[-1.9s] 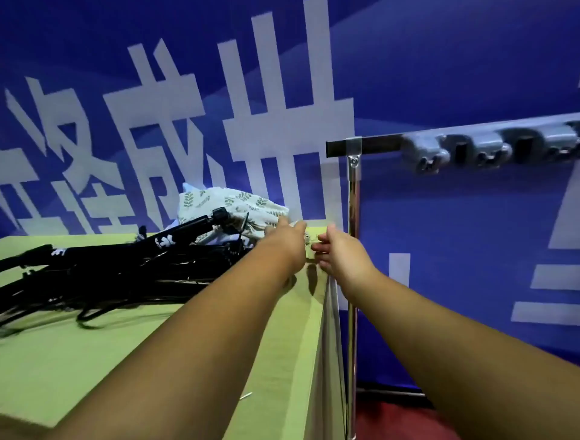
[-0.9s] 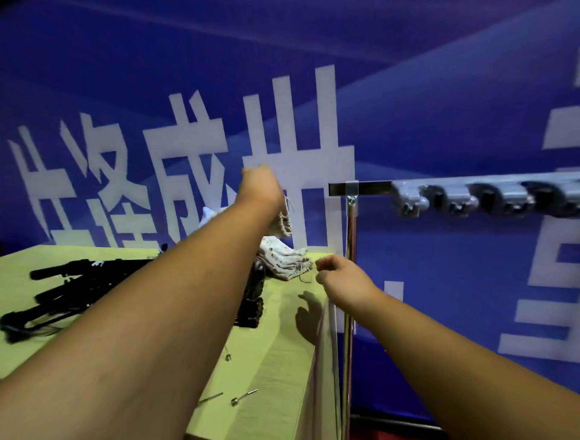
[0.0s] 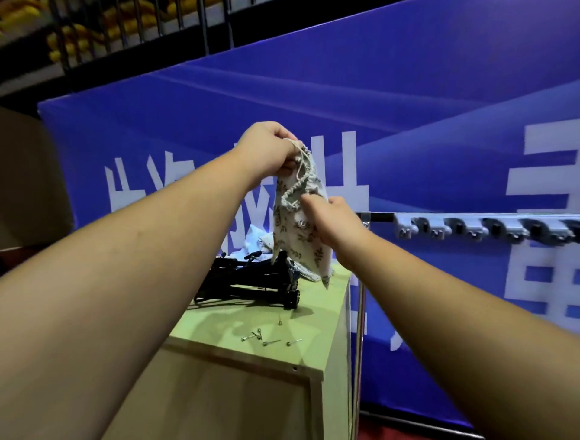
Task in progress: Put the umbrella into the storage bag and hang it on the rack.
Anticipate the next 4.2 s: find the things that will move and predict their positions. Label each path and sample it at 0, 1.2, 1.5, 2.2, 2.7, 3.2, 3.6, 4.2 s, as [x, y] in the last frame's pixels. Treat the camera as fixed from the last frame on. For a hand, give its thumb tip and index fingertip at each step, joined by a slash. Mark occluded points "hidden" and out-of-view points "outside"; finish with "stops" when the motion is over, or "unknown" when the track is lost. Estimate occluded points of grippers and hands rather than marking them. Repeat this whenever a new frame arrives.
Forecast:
leaf-patterned drawstring bag: [301, 222] [297, 329] [291, 434] outside outside outside outside outside
metal inflation needle: [294, 342] [294, 342] [294, 342] [294, 342] [295, 335] [301, 344] [307, 352] [316, 366]
left hand: [298, 149]/[296, 151] [234, 221]/[250, 259] [246, 373]/[248, 368] [269, 380]/[272, 391] [283, 414]/[289, 424] [291, 415]/[296, 416] [296, 409]/[299, 411] outside
right hand: [302, 197]/[310, 208] [313, 249]/[315, 252] [304, 356]/[304, 360] [301, 337]/[302, 335] [283, 343]/[286, 332] [261, 342]/[281, 334] [267, 338]/[274, 341] [328, 375]/[328, 380]

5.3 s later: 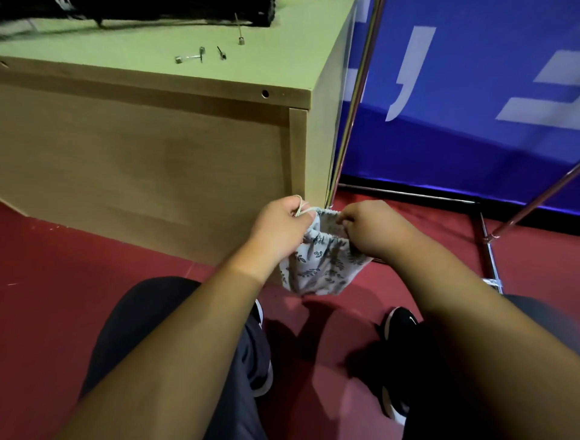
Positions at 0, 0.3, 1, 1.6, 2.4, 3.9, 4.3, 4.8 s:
leaf-patterned drawstring bag: [322, 259] [338, 262] [347, 283] stops
left hand: [310, 211]/[303, 222] [321, 225]/[314, 231] [331, 234]/[334, 231] [312, 169]/[321, 172] outside outside outside outside
right hand: [347, 221]/[338, 223] [359, 228]/[354, 229] [365, 236]/[354, 239] [354, 137]/[334, 142] outside outside outside outside

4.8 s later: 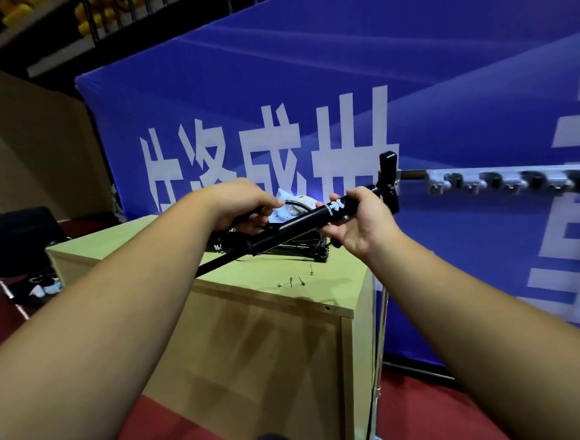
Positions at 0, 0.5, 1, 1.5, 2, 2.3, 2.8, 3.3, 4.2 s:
black hand air pump: [281, 234] [316, 272] [408, 337] [436, 379] [433, 403] [436, 416] [451, 437] outside outside
left hand: [283, 205]/[273, 210] [321, 208]/[324, 219] [372, 259]/[381, 263] [393, 309]/[400, 313] [392, 326]/[397, 329] [388, 321]/[396, 325] [383, 319]/[393, 325] [398, 321]/[407, 327] [427, 360]/[425, 357]
right hand: [343, 196]/[331, 200] [344, 190]/[348, 192] [402, 227]/[397, 235] [430, 303]/[433, 290] [414, 342]/[421, 333] [406, 353]/[414, 343] [404, 367]/[409, 365] [408, 388]/[416, 387] [418, 384]/[425, 391]

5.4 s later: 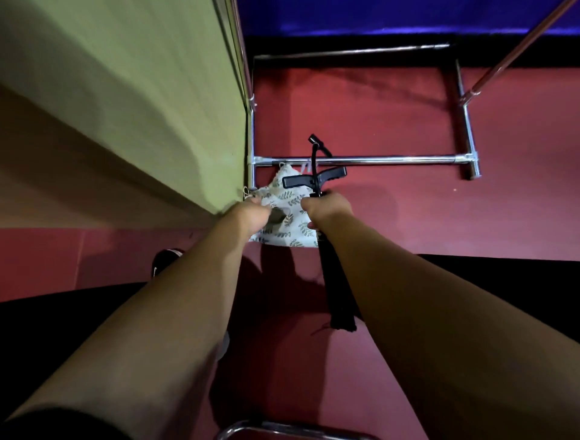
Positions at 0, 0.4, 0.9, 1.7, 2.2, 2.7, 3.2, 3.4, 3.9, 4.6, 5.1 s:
leaf-patterned drawstring bag: [285, 210] [285, 212] [286, 210] [287, 207] [304, 249] [264, 253] [269, 192] [262, 147] [282, 171] [271, 211] [230, 194]
black hand air pump: [333, 263] [325, 268] [325, 267] [318, 266] [376, 291] [353, 304] [350, 237] [344, 205] [367, 218] [360, 224] [353, 213]
left hand: [271, 208]/[264, 207] [267, 213]/[270, 208] [275, 210]/[274, 206] [288, 220]/[294, 195] [267, 195]/[270, 200] [218, 146]/[224, 83] [239, 111]/[242, 101] [214, 107]/[232, 68] [231, 144]/[268, 84] [226, 118]/[264, 69] [269, 71]/[259, 64]
right hand: [307, 205]/[310, 214] [301, 213]/[304, 211] [298, 218]/[299, 211] [292, 190]/[293, 206] [308, 190]/[312, 195] [271, 184]/[268, 163] [262, 129]/[243, 125] [286, 89]/[278, 92] [294, 105]/[294, 100] [281, 111]/[283, 102] [280, 87]/[277, 90]

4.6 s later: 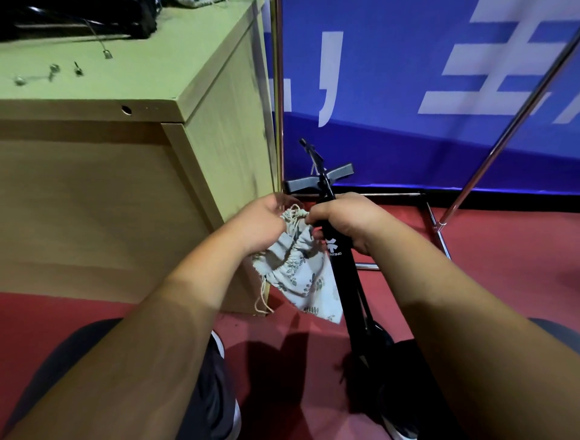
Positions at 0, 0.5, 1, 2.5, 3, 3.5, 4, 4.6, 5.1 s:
leaf-patterned drawstring bag: [301, 268] [283, 257] [299, 259] [292, 263] [291, 249] [295, 247] [284, 239] [283, 260] [312, 222]
black hand air pump: [345, 277] [342, 272] [342, 278] [369, 282] [377, 296] [383, 305] [383, 310] [376, 319] [333, 314]
left hand: [283, 226]/[302, 208] [306, 210]/[301, 207] [257, 191]/[277, 214] [269, 219]/[279, 220] [267, 218]/[278, 214] [269, 209]/[282, 210] [286, 192]/[285, 198] [321, 212]/[330, 221] [295, 215]/[310, 202]
right hand: [309, 224]/[310, 220] [309, 215]/[307, 216] [305, 222]/[304, 220] [313, 204]/[325, 212] [327, 228]/[332, 236] [328, 241]/[332, 248] [312, 248]/[325, 253] [309, 268]/[322, 268] [308, 254]/[316, 252]

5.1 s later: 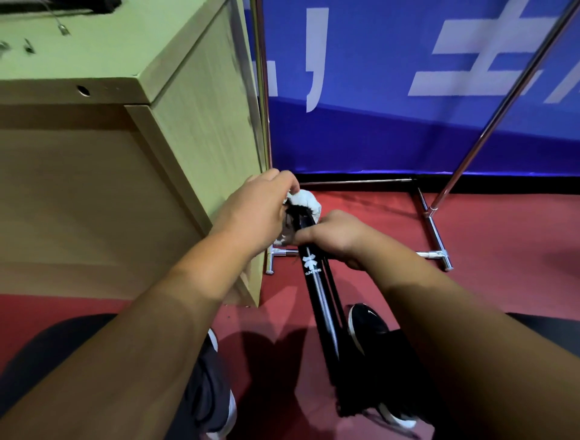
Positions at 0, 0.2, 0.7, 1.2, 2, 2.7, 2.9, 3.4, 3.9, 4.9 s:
leaf-patterned drawstring bag: [299, 210] [303, 208] [314, 223] [292, 257] [307, 271] [294, 270] [303, 279] [324, 283] [317, 273] [314, 258]
black hand air pump: [323, 304] [315, 305] [314, 282] [287, 198] [287, 224] [288, 218] [275, 225] [284, 252] [283, 243] [298, 228]
left hand: [281, 204]/[296, 189] [286, 203]/[297, 196] [296, 255]/[324, 231] [296, 230]/[290, 215] [261, 224]/[263, 228] [267, 186]/[273, 185] [262, 180]/[276, 179] [290, 242]/[271, 236] [292, 229]/[275, 228] [286, 191]/[291, 178]
right hand: [296, 244]/[304, 241] [285, 237]/[295, 235] [310, 234]/[299, 239] [310, 224]/[316, 228] [328, 225]/[328, 225] [349, 248]/[356, 257] [346, 241]/[352, 249] [343, 235]/[348, 241] [342, 229]/[350, 236] [337, 191]/[321, 186]

